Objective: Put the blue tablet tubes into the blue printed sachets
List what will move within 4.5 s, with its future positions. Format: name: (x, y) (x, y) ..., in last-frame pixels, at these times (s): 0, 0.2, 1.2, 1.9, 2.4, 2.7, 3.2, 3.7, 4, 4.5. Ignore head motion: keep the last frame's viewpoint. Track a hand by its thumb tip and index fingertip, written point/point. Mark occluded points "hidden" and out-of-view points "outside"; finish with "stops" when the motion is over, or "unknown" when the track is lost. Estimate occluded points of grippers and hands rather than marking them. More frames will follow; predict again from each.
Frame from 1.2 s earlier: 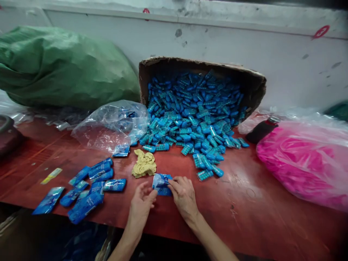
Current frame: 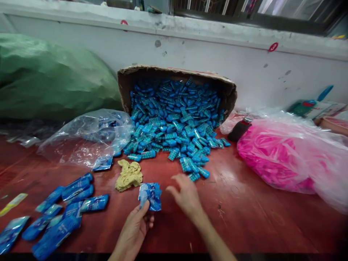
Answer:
blue printed sachet: (152, 202) (151, 205) (153, 202) (152, 205) (153, 204) (151, 208) (160, 217) (160, 216) (157, 213) (156, 215)
blue tablet tube: (195, 176) (189, 181) (170, 203) (167, 212) (166, 210) (159, 220) (162, 222) (161, 218) (159, 216) (158, 218)
left hand: (152, 202)/(150, 206) (148, 205)/(149, 210) (149, 201)/(151, 206) (147, 200)/(149, 203) (153, 201)/(156, 200) (154, 206)/(157, 204) (160, 216)/(166, 210) (161, 209)/(167, 209) (158, 208)/(162, 208) (153, 203)/(152, 204)
right hand: (172, 185)/(172, 181) (189, 170)/(189, 165) (174, 204)/(173, 197) (170, 213)/(168, 205) (167, 217)/(166, 206) (163, 226)/(159, 209) (164, 234)/(164, 202) (165, 222)/(165, 204) (164, 220)/(164, 205) (160, 225)/(160, 212)

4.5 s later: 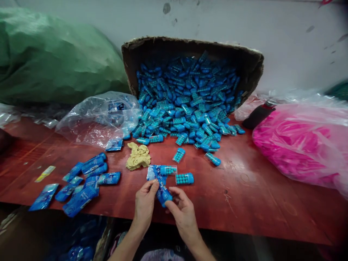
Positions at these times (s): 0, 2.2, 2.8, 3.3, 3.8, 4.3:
blue printed sachet: (163, 193) (93, 171) stops
blue printed sachet: hidden (151, 173) (151, 173) (153, 172) (151, 186) (157, 186)
blue tablet tube: (164, 195) (93, 171) stops
blue tablet tube: (168, 170) (181, 164) (188, 165) stops
left hand: (160, 182)/(160, 183) (117, 186)/(115, 180) (137, 165)/(139, 158) (144, 180)/(139, 174) (157, 182)/(158, 185) (161, 181)/(161, 184)
right hand: (167, 201)/(167, 190) (183, 168)/(178, 161) (147, 166)/(146, 163) (161, 177)/(158, 174) (161, 183)/(160, 186) (166, 180)/(166, 191)

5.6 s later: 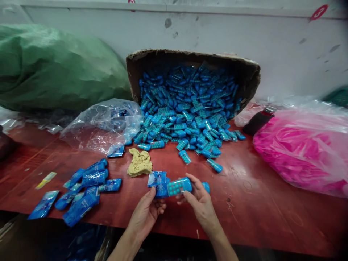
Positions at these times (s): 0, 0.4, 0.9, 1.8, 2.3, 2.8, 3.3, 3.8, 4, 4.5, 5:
blue printed sachet: (160, 191) (157, 189) (157, 189) (155, 189) (154, 191) (156, 194) (160, 192) (161, 194) (163, 198) (170, 203) (165, 198)
blue tablet tube: (179, 186) (177, 191) (176, 192) (173, 196) (173, 197) (170, 202) (167, 200) (166, 203) (168, 205) (172, 207) (168, 200)
left hand: (157, 188)/(160, 194) (154, 188)/(158, 192) (152, 185)/(156, 187) (152, 186)/(155, 190) (150, 186)/(153, 188) (153, 188)/(153, 190) (161, 188)/(162, 191) (160, 189)/(165, 186) (163, 197)/(170, 191) (169, 201)/(176, 202) (168, 196)/(172, 196)
right hand: (185, 191)/(186, 175) (181, 201)/(186, 182) (180, 203)/(184, 185) (178, 209)/(182, 194) (177, 209)/(181, 192) (174, 211)/(176, 194) (169, 209)/(170, 197) (169, 214)/(171, 196) (172, 217)/(175, 186) (173, 220)/(171, 191) (172, 209)/(172, 190)

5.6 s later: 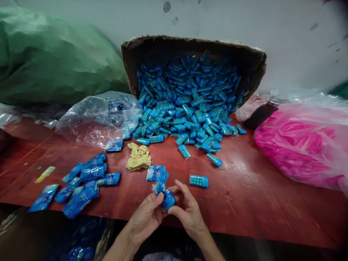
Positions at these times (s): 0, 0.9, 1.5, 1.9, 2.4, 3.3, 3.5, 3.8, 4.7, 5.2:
blue printed sachet: (165, 196) (167, 196) (166, 194) (161, 196) (98, 181) (101, 187) stops
blue printed sachet: hidden (154, 175) (154, 175) (154, 175) (154, 175) (148, 172) (150, 179) (156, 184) (164, 186) (161, 188)
blue tablet tube: (199, 181) (199, 181) (199, 181) (199, 181) (199, 181) (199, 181) (199, 181) (199, 181) (199, 181) (191, 182)
left hand: (165, 193)/(171, 189) (170, 198)/(176, 197) (168, 195)/(170, 193) (157, 190)/(160, 190) (116, 175)/(110, 166) (152, 181)/(151, 177) (152, 178)/(156, 181) (158, 179)/(158, 183) (164, 184)/(164, 188) (159, 183)/(159, 192)
right hand: (169, 208)/(174, 182) (172, 209)/(174, 184) (172, 201)/(172, 186) (165, 200)/(165, 186) (142, 164)/(143, 158) (160, 178)/(156, 175) (159, 182)/(159, 171) (161, 180)/(160, 186) (168, 179)/(169, 192) (188, 182)/(189, 177)

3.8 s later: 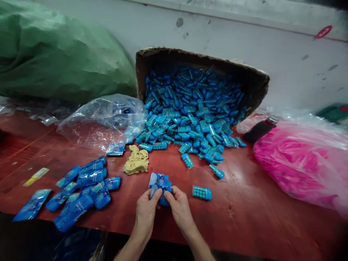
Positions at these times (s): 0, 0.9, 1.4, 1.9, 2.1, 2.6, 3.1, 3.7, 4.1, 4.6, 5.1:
blue printed sachet: (163, 196) (172, 199) (167, 200) (170, 203) (168, 206) (167, 207) (164, 208) (169, 209) (169, 208) (171, 210) (171, 209)
blue tablet tube: (202, 193) (202, 193) (194, 194) (183, 210) (181, 214) (178, 213) (167, 220) (170, 212) (169, 213) (172, 213) (172, 210)
left hand: (162, 189)/(162, 193) (170, 195)/(169, 200) (163, 194)/(162, 203) (164, 197)/(164, 205) (162, 197)/(164, 205) (166, 199)/(166, 201) (163, 197)/(165, 198) (166, 200)/(167, 200) (167, 202)/(172, 200) (169, 204)/(173, 204) (173, 205)/(176, 206)
right hand: (165, 191)/(164, 196) (174, 190)/(174, 205) (191, 194)/(192, 188) (186, 204)/(181, 200) (183, 206)/(179, 204) (174, 210)/(174, 208) (176, 225)/(174, 204) (176, 214)/(177, 205) (175, 218)/(178, 198) (177, 218)/(172, 201) (180, 215)/(173, 201)

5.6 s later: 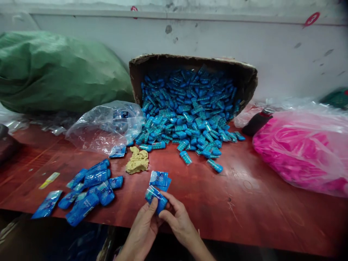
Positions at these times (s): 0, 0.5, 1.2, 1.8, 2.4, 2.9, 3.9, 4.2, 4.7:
blue printed sachet: (156, 199) (71, 195) stops
blue printed sachet: (159, 178) (159, 178) (155, 178) (154, 178) (158, 188) (162, 186) (163, 185) (165, 185) (163, 181)
right hand: (161, 211)/(160, 192) (142, 166)/(143, 162) (163, 177)/(163, 178) (163, 186)/(159, 182) (163, 185)/(162, 190) (168, 181)/(169, 188) (166, 177)/(164, 176) (164, 180)/(165, 172) (172, 166)/(169, 163)

